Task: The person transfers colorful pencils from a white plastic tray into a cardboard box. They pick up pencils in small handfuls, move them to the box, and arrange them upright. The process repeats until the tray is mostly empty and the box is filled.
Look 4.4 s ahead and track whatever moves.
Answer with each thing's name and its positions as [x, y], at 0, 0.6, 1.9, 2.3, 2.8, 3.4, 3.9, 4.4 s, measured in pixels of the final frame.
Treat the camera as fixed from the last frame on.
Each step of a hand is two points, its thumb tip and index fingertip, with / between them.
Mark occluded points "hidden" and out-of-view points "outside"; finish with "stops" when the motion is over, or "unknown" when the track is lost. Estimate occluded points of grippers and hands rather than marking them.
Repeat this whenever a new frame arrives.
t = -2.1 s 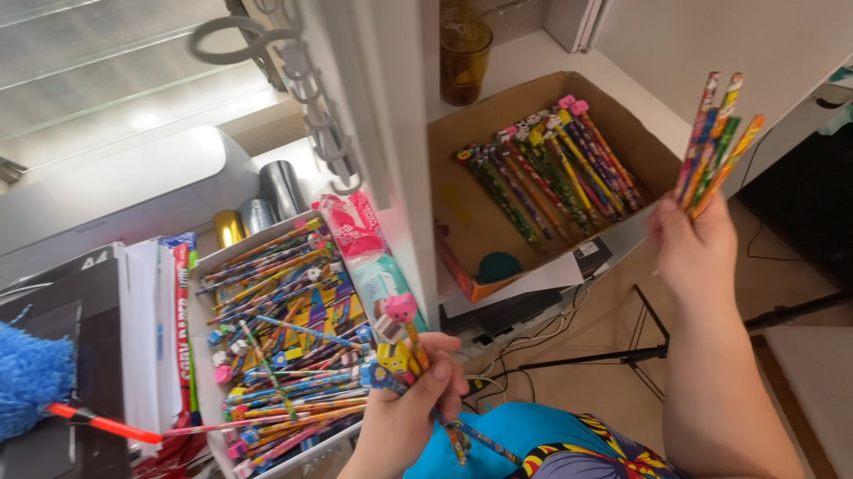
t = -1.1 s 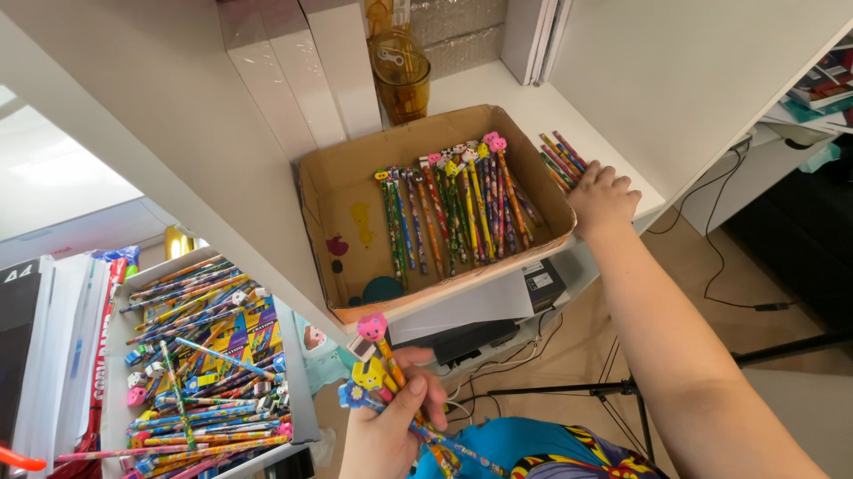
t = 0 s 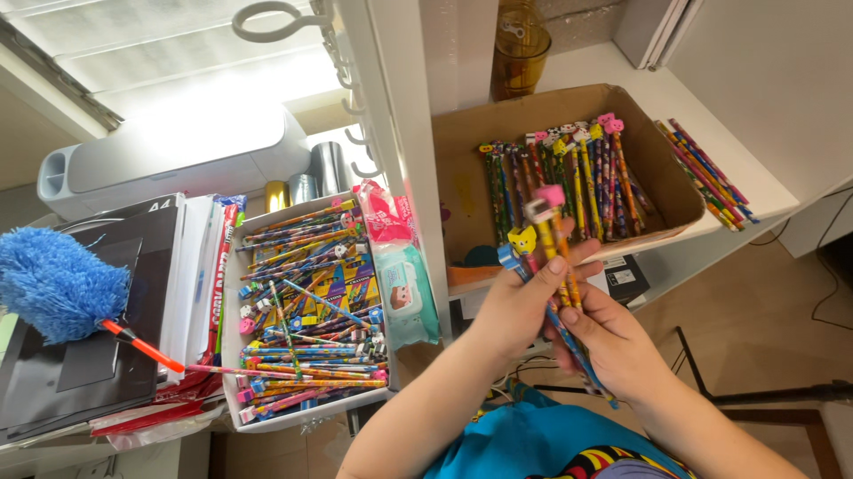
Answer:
bunch of pencils with pink, yellow and blue toppers: [560, 286] [650, 223] [548, 165] [549, 180] [549, 184] [558, 177] [558, 177] hidden
small bunch of pencils with pink toppers: [621, 173] [621, 173] [621, 173] [621, 173] [621, 173] [621, 150] [618, 140] [489, 176]
left hand: [559, 258]/[572, 225] [608, 203]/[605, 231] [508, 195]/[491, 172] [517, 184]/[514, 160] [521, 190]/[519, 161] [580, 208]/[555, 174] [579, 200]/[542, 166] [544, 308]/[516, 238]
right hand: [566, 308]/[555, 318] [637, 256]/[628, 252] [551, 160]/[551, 178] [557, 197]/[564, 211] [577, 189]/[576, 203] [609, 176]/[629, 161] [608, 162]/[630, 146] [495, 189]/[498, 180]

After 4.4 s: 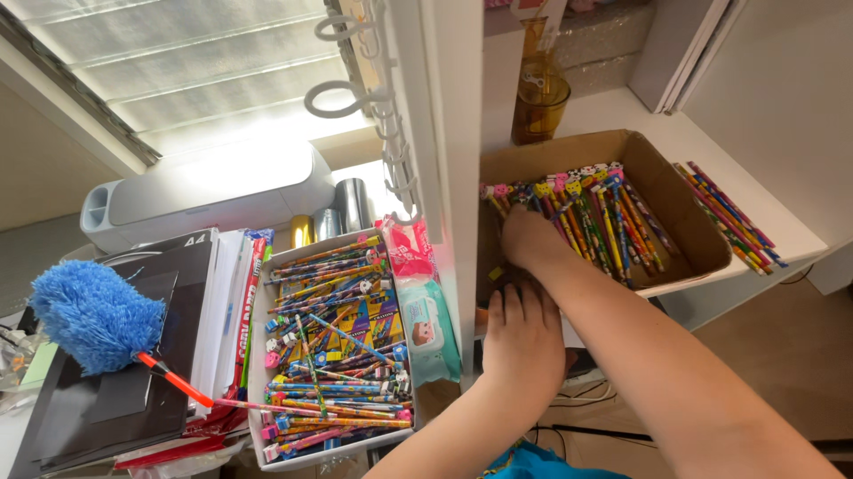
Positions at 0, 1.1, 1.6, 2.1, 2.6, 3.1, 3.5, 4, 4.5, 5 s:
small bunch of pencils with pink toppers: [513, 220] [529, 238] [508, 219] [500, 229] [483, 241] [487, 239] [480, 242] [489, 235] [489, 236] [494, 229]
left hand: [570, 352]/[541, 282] [565, 359]/[550, 294] [561, 356]/[553, 296] [569, 341]/[534, 292] [594, 332]/[525, 305] [579, 342]/[519, 279] [592, 332]/[526, 279] [606, 353]/[531, 287] [602, 354]/[538, 303] [538, 266]/[533, 231]
right hand: [519, 231]/[521, 222] [553, 251]/[541, 240] [496, 233]/[511, 231] [496, 239]/[507, 234] [484, 252]/[499, 255] [506, 250]/[518, 255] [513, 225]/[528, 237] [501, 248]/[511, 250] [515, 242]/[514, 243] [569, 228]/[581, 233]

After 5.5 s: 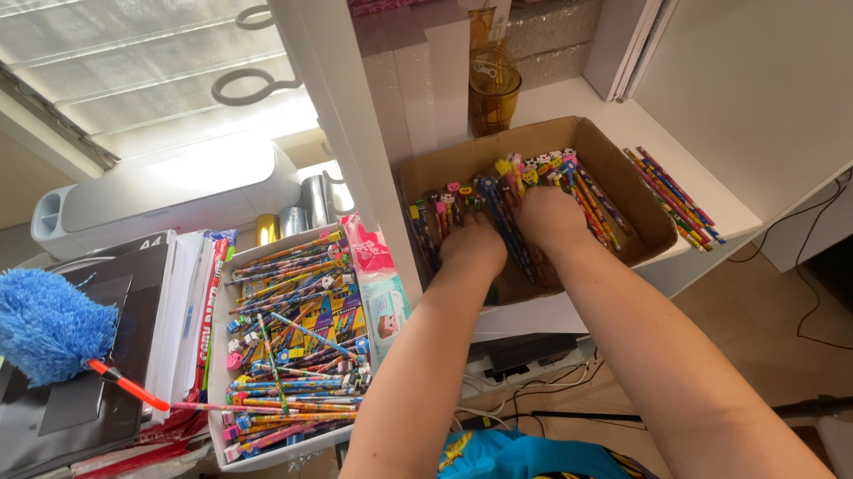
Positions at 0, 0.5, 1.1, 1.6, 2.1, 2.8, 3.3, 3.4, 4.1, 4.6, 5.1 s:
left hand: [484, 247]/[480, 223] [489, 240]/[490, 224] [500, 250]/[494, 237] [496, 245]/[492, 240] [476, 252]/[470, 231] [493, 238]/[484, 223] [501, 235]/[487, 219] [495, 245]/[482, 220] [491, 239]/[482, 219] [495, 354]/[505, 319] [281, 303]/[287, 286]
right hand: [521, 208]/[534, 215] [505, 213]/[515, 217] [515, 217]/[527, 219] [510, 230]/[514, 224] [495, 234]/[489, 230] [548, 202]/[561, 203] [548, 220]/[561, 221] [548, 219]/[559, 219] [566, 210]/[577, 212] [576, 160]/[576, 161] [321, 422]/[327, 409]

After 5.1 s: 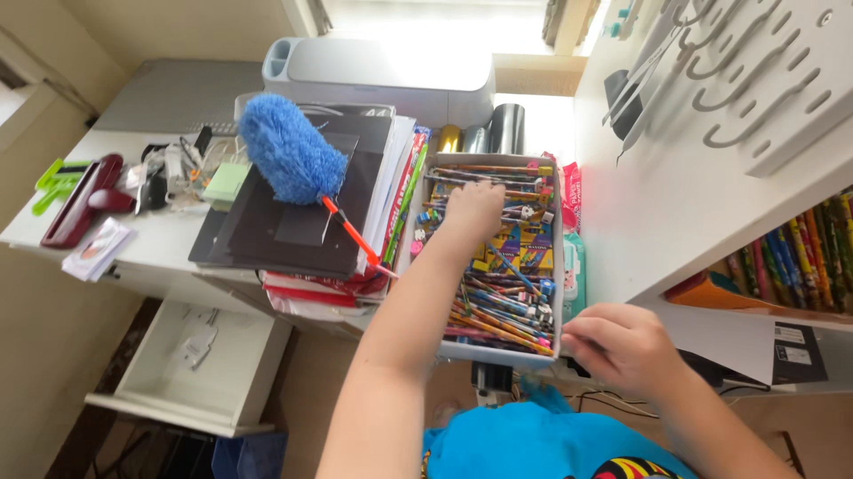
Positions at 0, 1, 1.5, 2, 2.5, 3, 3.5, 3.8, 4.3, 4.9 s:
bunch of pencils with green, blue and white toppers: [486, 177] [492, 174] [508, 180] [515, 169] [511, 211] [532, 227] [572, 277] [737, 318] outside outside
left hand: [488, 216]/[496, 202] [500, 205]/[499, 205] [497, 191]/[500, 187] [524, 185]/[534, 174] [524, 225]/[530, 209] [525, 245]/[537, 246] [561, 305]/[580, 303] [656, 359]/[670, 369] [832, 381]/[827, 388] [841, 352]/[830, 354]
right hand: [568, 344]/[571, 334] [517, 256]/[523, 246] [557, 247]/[561, 235] [608, 172]/[608, 167] [523, 183]/[532, 178] [548, 191]/[543, 190] [566, 277]/[562, 251] [715, 317]/[710, 293] outside outside

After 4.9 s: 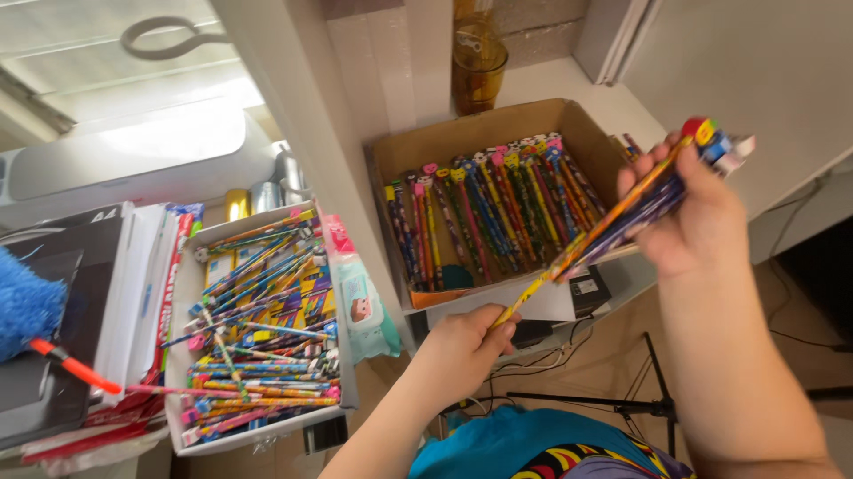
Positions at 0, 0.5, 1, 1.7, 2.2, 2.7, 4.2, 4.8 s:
bunch of pencils with green, blue and white toppers: [640, 206] [477, 179] [477, 190] [473, 215] [459, 219] hidden hidden hidden
yellow pencil without topper: [522, 298] [476, 372] [456, 389] [464, 371] [460, 375] [453, 392] [763, 149] hidden
left hand: [509, 326]/[518, 324] [436, 406]/[420, 412] [412, 415]/[414, 402] [418, 389]/[416, 384] [415, 396]/[409, 392] [408, 413]/[411, 397] [528, 227]/[509, 189] [470, 253]/[468, 210]
right hand: [674, 147]/[666, 144] [448, 169]/[457, 165] [450, 168]/[455, 165] [449, 207]/[468, 204] [428, 192]/[444, 200] [443, 204]/[441, 217] [736, 172]/[742, 170] [616, 201]/[614, 185]

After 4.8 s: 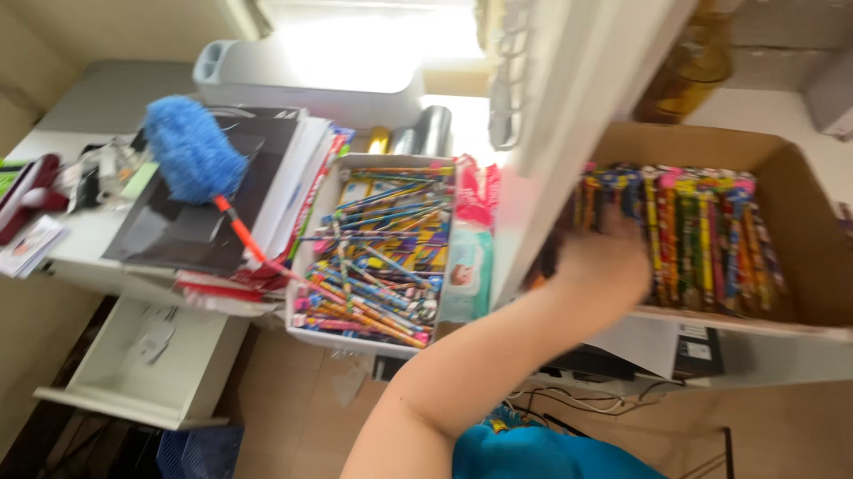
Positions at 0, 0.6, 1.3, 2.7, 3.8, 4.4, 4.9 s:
bunch of blue and yellow pencils: [384, 206] [388, 210] [395, 200] [568, 395] [641, 418] [647, 284] [637, 208]
pencil with soccer ball topper: hidden hidden hidden [628, 363] [781, 226] [762, 254] [762, 262]
left hand: [618, 264]/[632, 221] [380, 195]/[380, 188] [368, 209]/[374, 205] [537, 413]/[559, 429] [628, 438]/[650, 446] [653, 308]/[673, 300] [660, 205]/[667, 196]
right hand: [785, 272]/[788, 254] [498, 387]/[488, 355] [405, 345]/[409, 315] [621, 372]/[599, 356] [774, 211]/[795, 219] [749, 235]/[765, 237] [765, 219]/[767, 209]

